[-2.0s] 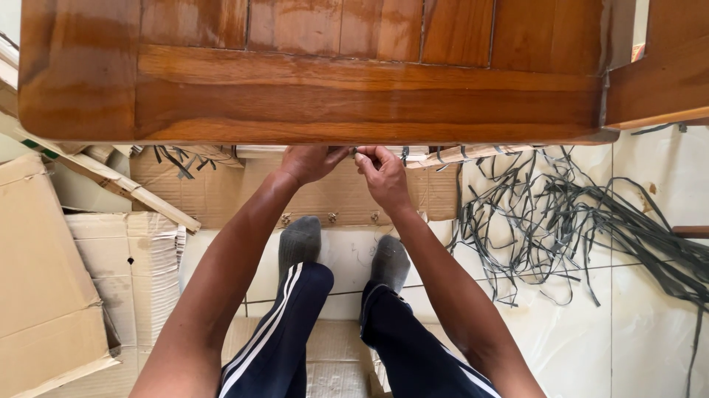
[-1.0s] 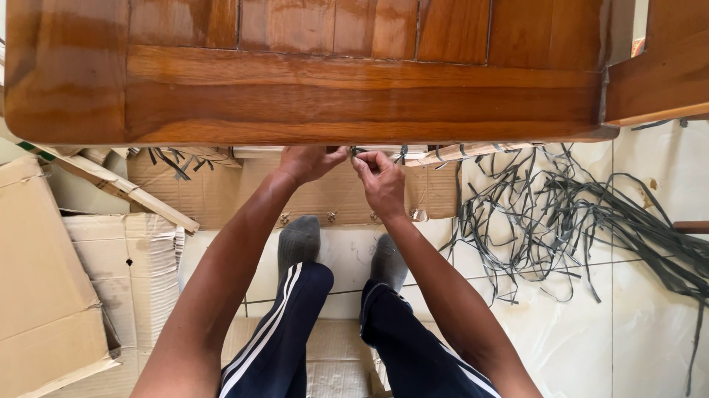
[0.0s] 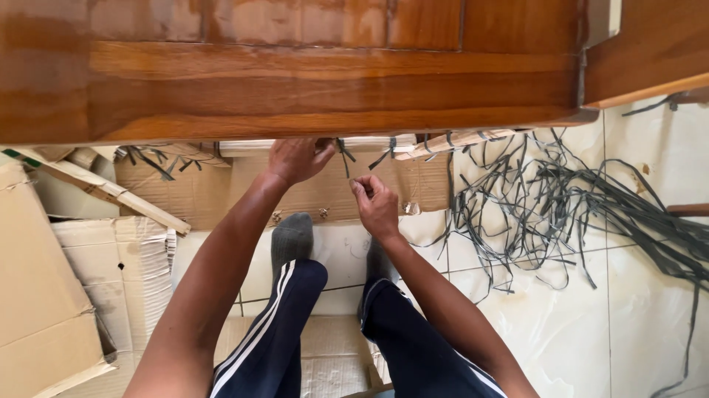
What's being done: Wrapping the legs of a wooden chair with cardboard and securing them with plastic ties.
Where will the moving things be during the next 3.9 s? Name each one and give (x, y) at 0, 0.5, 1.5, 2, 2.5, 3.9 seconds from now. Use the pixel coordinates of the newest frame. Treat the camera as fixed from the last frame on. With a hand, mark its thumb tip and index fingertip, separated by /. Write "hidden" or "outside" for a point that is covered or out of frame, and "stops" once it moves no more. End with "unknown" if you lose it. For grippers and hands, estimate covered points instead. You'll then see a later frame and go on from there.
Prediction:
black plastic tie: hidden hidden (405, 214) (378, 218) (374, 235) (311, 197)
left hand: (334, 147)/(329, 140) (364, 181)/(367, 171) (393, 226)/(395, 215) (374, 227)/(371, 229) (349, 295)/(345, 292) (290, 187)/(296, 181)
right hand: (354, 182)/(356, 184) (415, 206)/(415, 205) (416, 219)/(412, 211) (393, 212)/(382, 210) (377, 199)/(368, 204) (326, 203)/(323, 214)

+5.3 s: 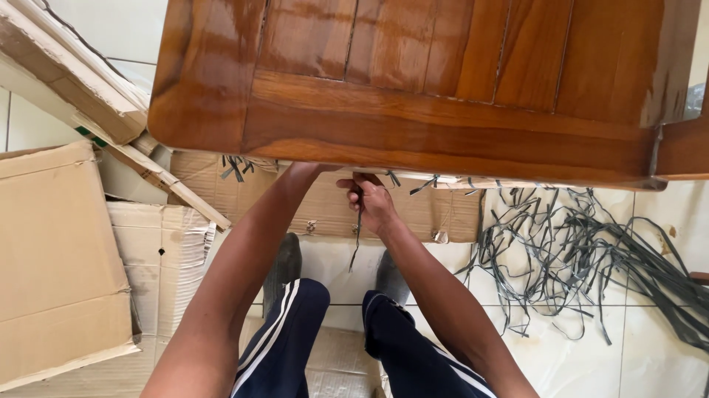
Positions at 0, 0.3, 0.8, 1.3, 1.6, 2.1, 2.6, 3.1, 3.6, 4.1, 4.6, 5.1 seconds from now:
black plastic tie: (359, 208) (362, 204) (365, 160) (364, 159) (361, 160) (365, 160) (363, 165) (365, 180) (362, 183) (366, 165) stops
left hand: (354, 141)/(352, 133) (348, 138)/(349, 127) (350, 147)/(356, 138) (358, 153)/(357, 138) (355, 152)/(355, 137) (357, 152)/(353, 139) (353, 153)/(354, 139) (359, 152)/(352, 131) (365, 158)/(357, 137) (364, 161)/(359, 141) (363, 159)/(357, 137) (365, 154)/(358, 135)
right hand: (358, 173)/(351, 177) (362, 183)/(352, 180) (377, 142)/(379, 141) (363, 137)/(372, 111) (365, 138)/(371, 119) (368, 178)/(363, 178) (358, 168)/(355, 166) (363, 189)/(362, 188) (365, 186)/(364, 173) (372, 164)/(372, 155) (372, 158)/(377, 157) (373, 158)/(369, 165)

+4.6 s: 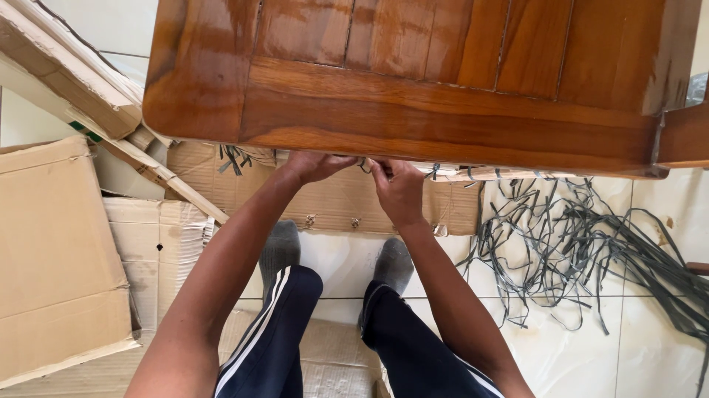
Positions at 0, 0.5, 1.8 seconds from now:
left hand: (360, 159)/(355, 137) (363, 155)/(355, 135) (338, 142)/(333, 136)
right hand: (370, 160)/(375, 158) (370, 159)/(367, 166) (369, 176)/(368, 176)

